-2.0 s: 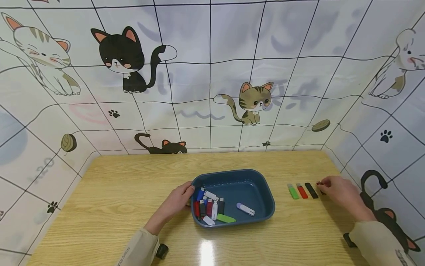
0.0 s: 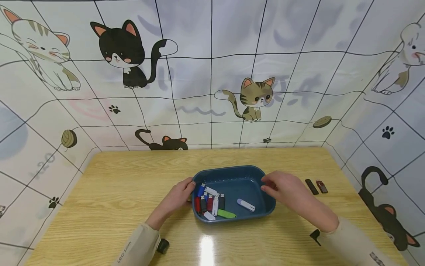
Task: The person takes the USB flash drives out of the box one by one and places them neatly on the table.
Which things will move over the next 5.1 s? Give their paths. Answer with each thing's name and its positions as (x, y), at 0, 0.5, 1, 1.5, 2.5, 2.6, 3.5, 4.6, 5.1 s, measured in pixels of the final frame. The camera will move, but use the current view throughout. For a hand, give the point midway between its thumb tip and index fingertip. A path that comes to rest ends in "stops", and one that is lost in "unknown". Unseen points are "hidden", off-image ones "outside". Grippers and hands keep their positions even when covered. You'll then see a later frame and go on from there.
white USB flash drive with lavender cap: (246, 205) (246, 205) (242, 203) (241, 202) (250, 187) (252, 184) (282, 173) (282, 185) (282, 186)
right hand: (265, 187) (248, 200) (244, 203) (246, 205) (253, 189) (255, 186) (282, 173) (282, 183) (283, 184)

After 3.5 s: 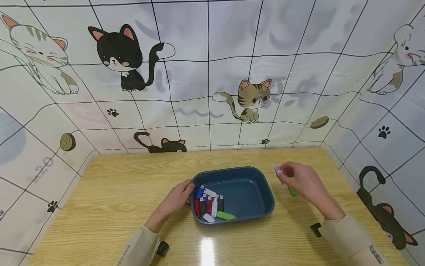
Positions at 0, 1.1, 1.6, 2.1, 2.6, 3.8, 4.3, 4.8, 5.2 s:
white USB flash drive with lavender cap: (280, 174) (280, 185) stops
lime green capped USB flash drive: (226, 216) (226, 216) (226, 216) (226, 216) (226, 216) (226, 216) (224, 215) (234, 202) (235, 202)
right hand: (280, 173) (281, 183) (281, 184) (281, 185) (282, 182) (231, 208) (229, 215) (237, 201) (237, 199)

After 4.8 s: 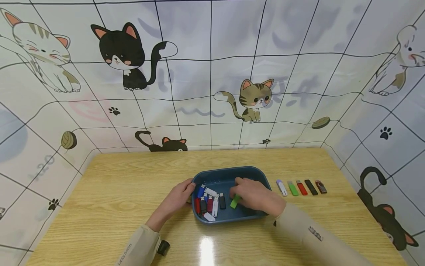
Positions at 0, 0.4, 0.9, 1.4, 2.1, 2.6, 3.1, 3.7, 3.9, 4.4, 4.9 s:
lime green capped USB flash drive: (235, 202) (236, 202) (235, 196) (233, 196) (243, 184) (265, 182) (285, 184) (290, 198) (290, 200) (290, 205) (290, 208)
right hand: (238, 201) (238, 199) (234, 198) (235, 198) (244, 185) (265, 184) (286, 187) (292, 200) (290, 202) (290, 205) (290, 201)

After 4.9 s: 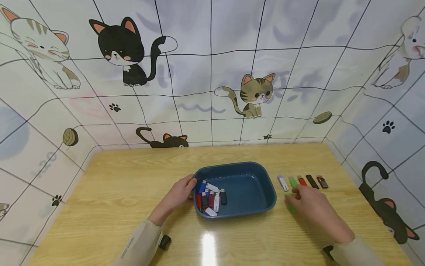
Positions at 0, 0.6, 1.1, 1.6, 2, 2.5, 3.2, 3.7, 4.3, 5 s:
black USB flash drive: (224, 197) (224, 197) (223, 194) (226, 194) (227, 193) (235, 185) (275, 179) (297, 188) (302, 200) (304, 207)
right hand: (291, 196) (247, 186) (227, 196) (228, 194) (228, 193) (233, 186) (274, 181) (296, 188) (301, 198) (301, 194)

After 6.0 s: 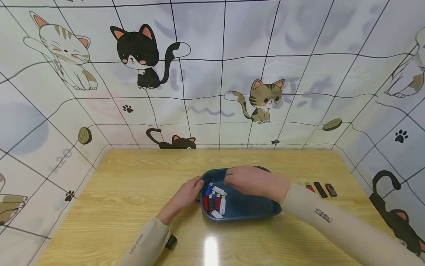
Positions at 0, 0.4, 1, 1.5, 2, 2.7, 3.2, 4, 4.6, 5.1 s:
white USB flash drive: (219, 191) (218, 190) (222, 189) (228, 191) (233, 190) (235, 190) (246, 181) (290, 182) (317, 199) (320, 206)
right hand: (231, 187) (223, 192) (235, 193) (234, 194) (235, 189) (238, 189) (249, 185) (291, 185) (319, 200) (323, 207)

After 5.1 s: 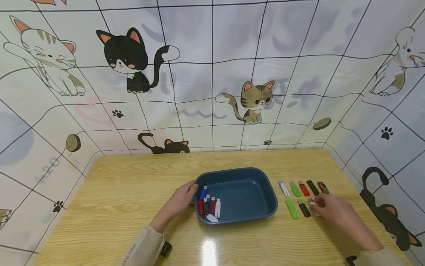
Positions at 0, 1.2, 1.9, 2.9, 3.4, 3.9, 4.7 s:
slim white USB flash drive: (218, 208) (218, 208) (218, 208) (227, 203) (230, 202) (231, 195) (233, 184)
right hand: (316, 206) (277, 184) (223, 200) (227, 205) (226, 202) (228, 196) (236, 188)

